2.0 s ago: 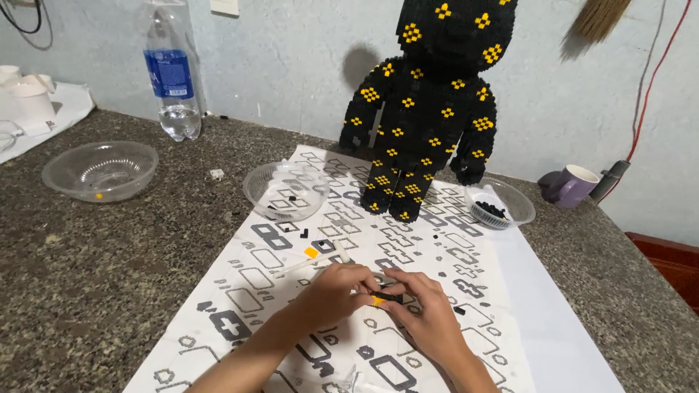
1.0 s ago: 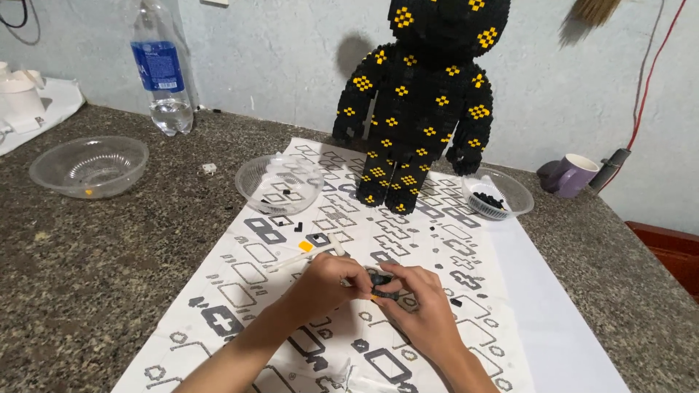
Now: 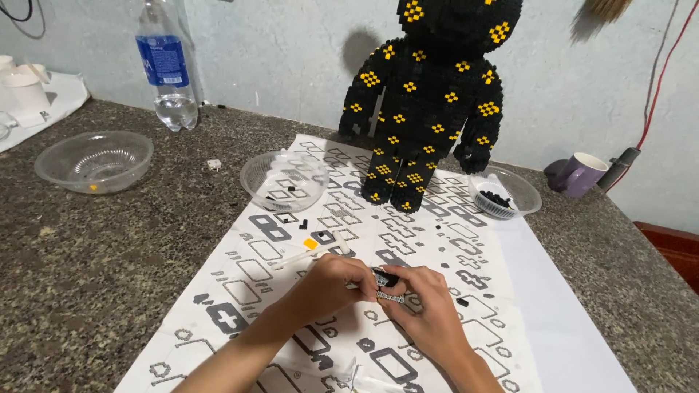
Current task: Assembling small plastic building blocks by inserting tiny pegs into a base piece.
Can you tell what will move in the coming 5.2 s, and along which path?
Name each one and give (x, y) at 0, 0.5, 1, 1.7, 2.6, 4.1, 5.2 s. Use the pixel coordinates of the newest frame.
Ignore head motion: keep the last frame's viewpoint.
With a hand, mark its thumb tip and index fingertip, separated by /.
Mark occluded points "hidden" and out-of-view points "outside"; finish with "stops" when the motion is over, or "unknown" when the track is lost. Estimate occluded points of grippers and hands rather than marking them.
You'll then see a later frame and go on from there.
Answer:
black and yellow block assembly: (388, 286) (388, 286) (388, 285) (384, 288) (389, 290) (388, 292) (400, 276)
small white plastic hammer: (323, 249) (323, 249) (323, 249) (350, 264) (369, 255) (360, 237) (327, 258)
left hand: (371, 298)/(369, 294) (371, 296)/(369, 292) (368, 294)/(367, 292) (355, 269)/(352, 261) (350, 255)/(351, 255) (350, 239)/(354, 232) (380, 279)/(378, 266)
right hand: (385, 306)/(386, 268) (387, 307)/(388, 268) (385, 305)/(387, 267) (386, 302)/(391, 263) (389, 302)/(392, 264) (389, 304)/(390, 267) (403, 287)/(409, 257)

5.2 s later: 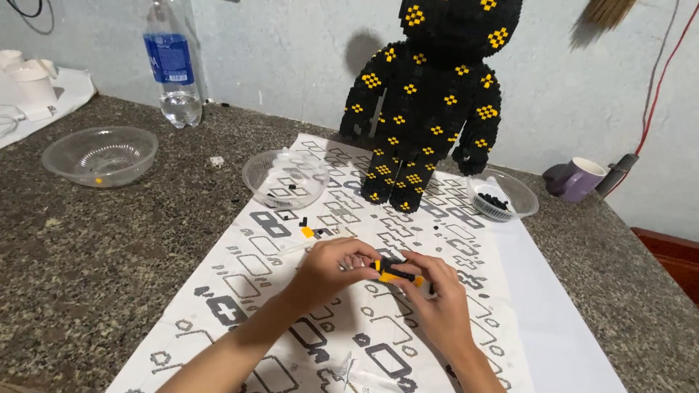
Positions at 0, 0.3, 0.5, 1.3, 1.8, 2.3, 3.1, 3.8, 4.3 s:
black and yellow block assembly: (395, 272) (388, 282) stops
left hand: (375, 274)/(374, 262) (375, 283)/(376, 271) (374, 289)/(374, 276) (372, 291)/(372, 279) (371, 289)/(376, 273) (309, 219)/(310, 210) (374, 286)/(371, 277) (371, 288)/(368, 282) (369, 288)/(366, 285)
right hand: (399, 283)/(405, 253) (394, 289)/(396, 259) (393, 291)/(392, 261) (395, 293)/(393, 264) (395, 294)/(393, 265) (392, 294)/(393, 266) (391, 296)/(393, 264) stops

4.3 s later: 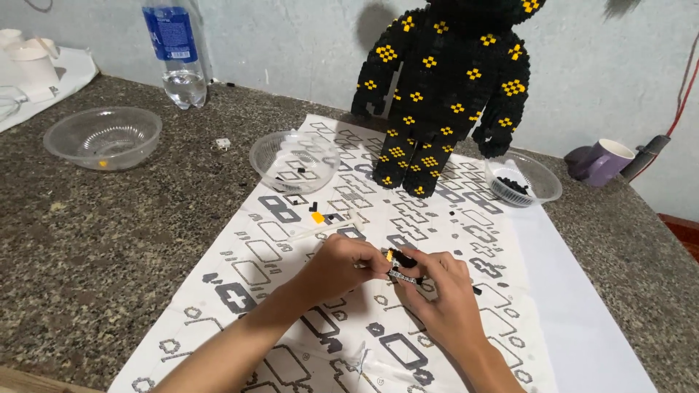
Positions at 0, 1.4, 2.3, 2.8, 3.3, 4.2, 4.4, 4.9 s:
small white plastic hammer: (335, 226) (335, 226) (388, 252) (399, 246) (386, 255) (390, 260) (388, 258) (384, 266)
left hand: (382, 273)/(379, 270) (379, 264)/(382, 258) (376, 253)/(377, 249) (377, 261)/(395, 253) (375, 260)/(381, 247) (383, 269)/(383, 254) (381, 269)/(381, 254) (375, 271)/(376, 259)
right hand: (403, 287)/(405, 250) (402, 281)/(406, 246) (389, 279)/(397, 241) (391, 280)/(401, 241) (390, 283)/(398, 242) stops

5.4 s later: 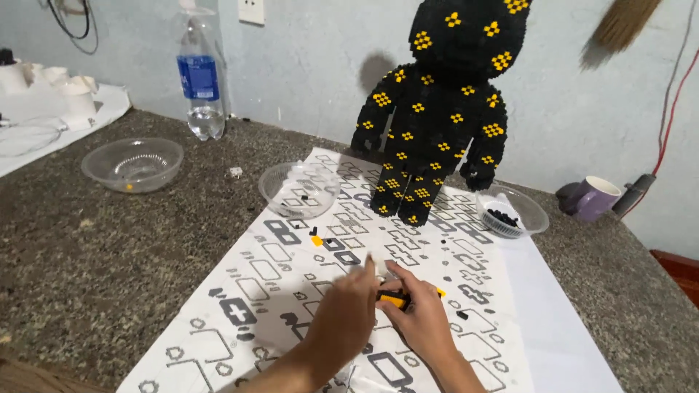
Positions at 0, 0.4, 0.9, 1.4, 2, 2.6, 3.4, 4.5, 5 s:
black and yellow block assembly: (393, 298) (393, 296) (401, 289) (399, 288) (396, 276) (450, 253) (463, 250) (394, 288) (391, 285)
small white plastic hammer: (377, 273) (372, 263) (363, 269) hidden hidden hidden hidden hidden hidden
left hand: (368, 298)/(370, 275) (363, 292)/(367, 265) (350, 279)/(358, 262) (395, 302)/(409, 265) (388, 290)/(383, 258) (400, 300)/(412, 277) (408, 278)/(417, 273) (398, 282)/(403, 268) (400, 281)/(393, 270)
right hand: (378, 305)/(387, 263) (382, 307)/(393, 258) (398, 302)/(404, 259) (410, 288)/(428, 244) (408, 298)/(414, 256) (458, 268)/(463, 249) (471, 264)/(477, 247) (413, 281)/(409, 266) (412, 284)/(412, 263)

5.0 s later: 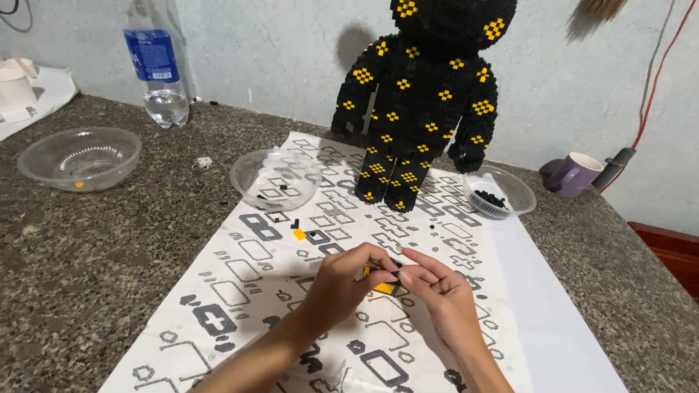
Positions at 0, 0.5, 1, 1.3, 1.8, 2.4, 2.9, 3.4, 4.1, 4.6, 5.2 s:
black and yellow block assembly: (382, 281) (382, 279) (382, 279) (382, 280) (393, 268) (395, 270) (393, 271) stops
left hand: (392, 276)/(385, 265) (381, 260)/(375, 248) (362, 261)/(366, 259) (368, 275)/(366, 268) (376, 278)/(371, 269) (377, 279)/(375, 273) (372, 276)/(372, 277) (374, 279)/(369, 274) (372, 276)/(371, 275) (375, 280)/(369, 276) (368, 280)/(370, 280)
right hand: (404, 277)/(403, 254) (417, 271)/(417, 248) (429, 276)/(425, 259) (379, 290)/(385, 262) (396, 286)/(399, 252) (395, 287)/(402, 247) (394, 288)/(400, 248) stops

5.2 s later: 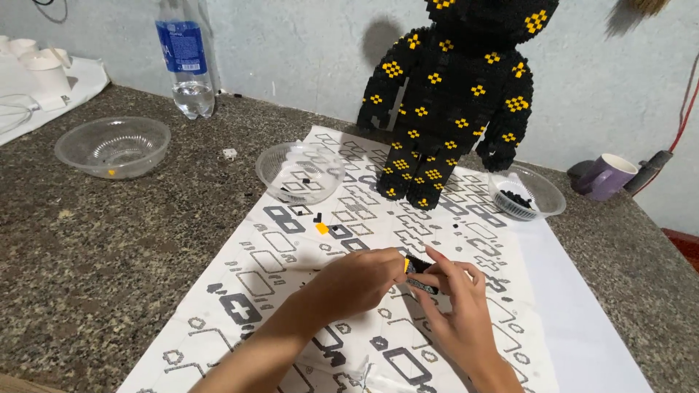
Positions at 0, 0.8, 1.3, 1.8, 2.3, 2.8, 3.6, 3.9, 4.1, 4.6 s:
black and yellow block assembly: (419, 274) (411, 292) (412, 292) (411, 291) (408, 294) (409, 289) (412, 287) (410, 287) (431, 277) (405, 290)
small white plastic hammer: hidden hidden hidden hidden hidden (382, 259) (405, 266) (371, 251) hidden hidden
left hand: (393, 278)/(395, 278) (391, 283)/(391, 289) (393, 283)/(392, 286) (394, 285)/(398, 280) (391, 277)/(393, 272) (367, 266)/(371, 262) (393, 267)/(400, 265) (362, 249)/(371, 243) (372, 258)/(375, 244) (413, 311)/(413, 277)
right hand: (415, 292)/(428, 247) (403, 301)/(415, 258) (407, 303)/(415, 260) (405, 303)/(411, 259) (404, 306)/(407, 262) (406, 304)/(409, 260) (406, 304)/(414, 248) (408, 308)/(422, 248) (404, 294)/(432, 244) (426, 267)/(416, 252)

